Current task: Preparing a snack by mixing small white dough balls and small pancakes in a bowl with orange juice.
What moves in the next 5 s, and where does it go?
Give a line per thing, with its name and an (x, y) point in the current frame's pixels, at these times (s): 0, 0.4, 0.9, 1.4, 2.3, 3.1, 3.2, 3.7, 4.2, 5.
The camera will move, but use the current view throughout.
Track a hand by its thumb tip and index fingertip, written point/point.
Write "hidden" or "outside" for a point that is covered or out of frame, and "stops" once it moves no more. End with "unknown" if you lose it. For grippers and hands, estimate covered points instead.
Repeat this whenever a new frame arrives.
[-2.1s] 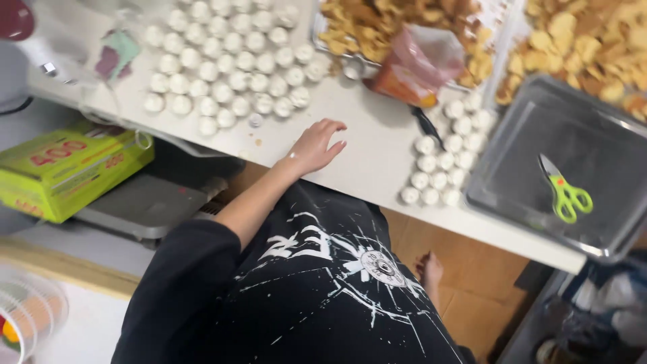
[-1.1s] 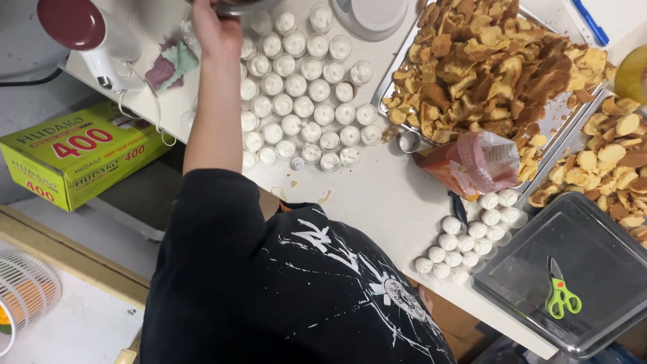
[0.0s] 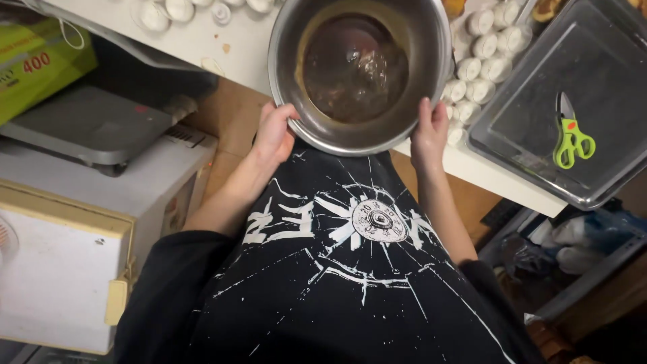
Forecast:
stainless steel mixing bowl: (360, 65) (360, 64) (341, 71) stops
Minute Maid orange juice bottle: hidden hidden hidden hidden outside (454, 138) (461, 134) (507, 73) (503, 63) (504, 47)
left hand: (297, 113)/(300, 96) (296, 97)/(299, 82) (262, 92)/(264, 83) (287, 103)/(292, 88) (267, 93)/(270, 75) (294, 104)/(282, 81) (298, 107)/(286, 86) (302, 117)/(292, 97) (303, 116)/(294, 98) (296, 111)/(285, 93)
right hand: (429, 100)/(423, 95) (421, 90)/(416, 90) (463, 54)/(465, 55) unknown

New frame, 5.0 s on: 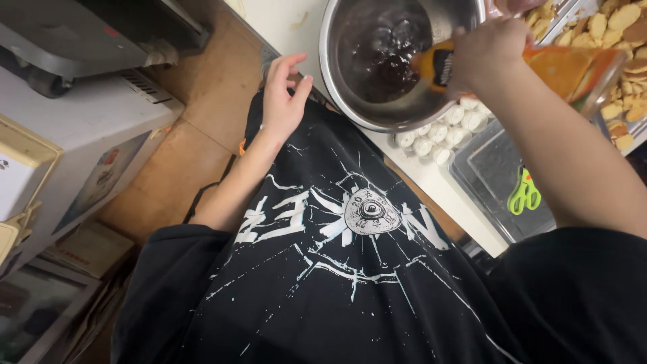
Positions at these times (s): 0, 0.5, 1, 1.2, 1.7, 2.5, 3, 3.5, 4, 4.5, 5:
Minute Maid orange juice bottle: (518, 73) (506, 75) (510, 64) (496, 65) (521, 50) (512, 57) (513, 58) (506, 62) (504, 68) (518, 52) (495, 48)
left hand: (309, 77)/(303, 55) (309, 78)/(304, 56) (307, 77)/(301, 55) (307, 78)/(301, 56) (309, 79)/(306, 59) (309, 79)/(307, 63) (310, 80)/(306, 60) (308, 79)/(303, 58) (308, 80)/(303, 57) (309, 81)/(304, 59) (395, 113)/outside
right hand: (452, 105)/(462, 46) (453, 102)/(458, 41) (449, 107)/(445, 57) (443, 101)/(442, 50) (461, 85)/(459, 24) (453, 95)/(451, 34) (453, 100)/(452, 38) (445, 100)/(446, 36) (447, 104)/(449, 43) (452, 89)/(446, 32) (420, 102)/(422, 7)

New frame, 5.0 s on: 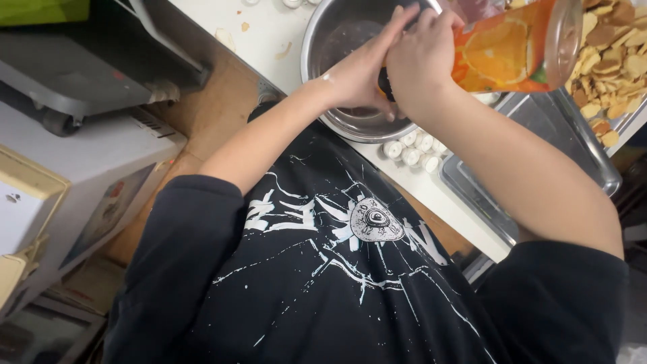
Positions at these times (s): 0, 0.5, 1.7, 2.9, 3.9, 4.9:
Minute Maid orange juice bottle: (480, 56) (447, 43) (438, 72) (429, 35) (445, 37) (443, 67)
left hand: (391, 119)/(412, 10) (404, 101)/outside (413, 111)/(408, 68) (416, 77)/(415, 7) (422, 69)/(414, 25) (422, 107)/(430, 27)
right hand: (413, 109)/(411, 22) (413, 89)/(440, 27) (413, 92)/(432, 65) (395, 63)/(436, 13) (411, 52)/(451, 18) (409, 95)/(498, 37)

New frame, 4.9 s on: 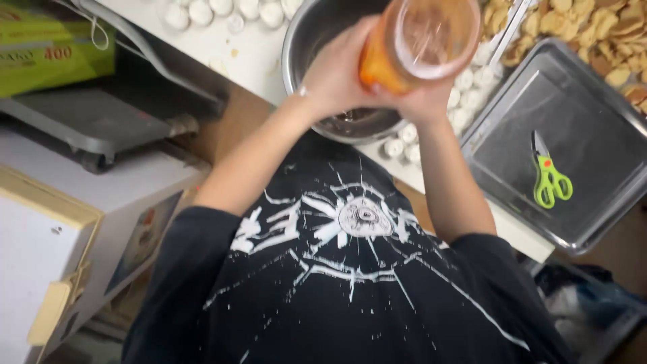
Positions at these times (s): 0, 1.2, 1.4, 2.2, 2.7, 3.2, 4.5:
Minute Maid orange juice bottle: (406, 49) (450, 25) (450, 19) (430, 14) (437, 8) (471, 10) (515, 1)
left hand: (394, 93)/(384, 11) (289, 71)/(281, 55) (303, 78)/(298, 63) (320, 89)/(316, 77) (316, 86)/(312, 75) (322, 90)/(318, 78) (320, 90)/(318, 78)
right hand: (377, 82)/(456, 8) (420, 57)/(475, 17) (429, 48)/(478, 16) (416, 29)/outside (428, 15)/outside (453, 24)/outside (509, 2)/outside

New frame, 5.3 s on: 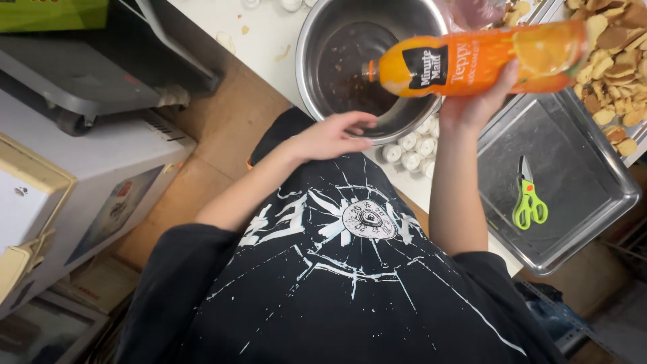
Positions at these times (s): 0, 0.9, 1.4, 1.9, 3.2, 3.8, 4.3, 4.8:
Minute Maid orange juice bottle: (483, 64) outside hidden hidden hidden hidden hidden hidden
left hand: (367, 134)/(374, 113) outside unknown
right hand: (518, 64)/(511, 34) (377, 86)/(359, 89) (459, 146)/(457, 142) (428, 187)/(433, 188) (435, 216)/(435, 203) (454, 294)/(432, 227) (562, 307)/(489, 230) (494, 288)/(477, 241)

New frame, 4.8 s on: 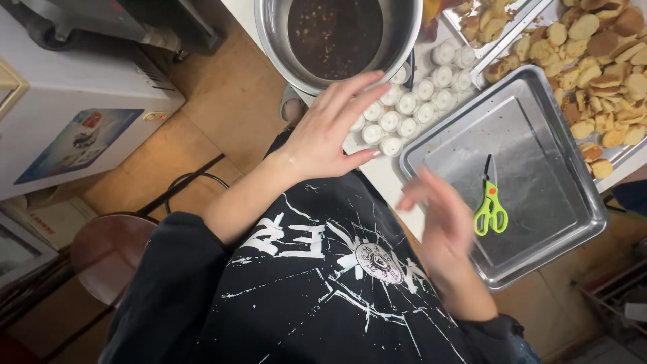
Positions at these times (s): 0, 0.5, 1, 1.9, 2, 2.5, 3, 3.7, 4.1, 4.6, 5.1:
small white dough ball cup: (356, 122) (356, 122) (356, 122) (356, 122) (356, 122) (363, 131) (348, 137) (294, 102) (239, 35) outside outside
small white dough ball cup: (391, 146) (391, 146) (391, 146) (391, 146) (391, 146) (391, 146) (391, 146) (400, 146) (392, 186) (265, 46) (277, 14)
left hand: (373, 155)/(385, 87) (373, 152)/(375, 77) (372, 149)/(375, 76) (356, 155)/(359, 113) (359, 147)/(361, 103) (363, 142)/(366, 103) (349, 148)/(348, 112) (299, 117)/(273, 77) (251, 51)/outside (228, 17)/outside (236, 72)/(240, 60)
right hand: (430, 231)/(424, 178) (369, 190)/(386, 143) (375, 194)/(374, 153) outside outside outside (448, 201)/(471, 181) (393, 156)/(436, 141) (377, 170)/(429, 163) (249, 54)/(275, 18) (243, 123)/(258, 107)

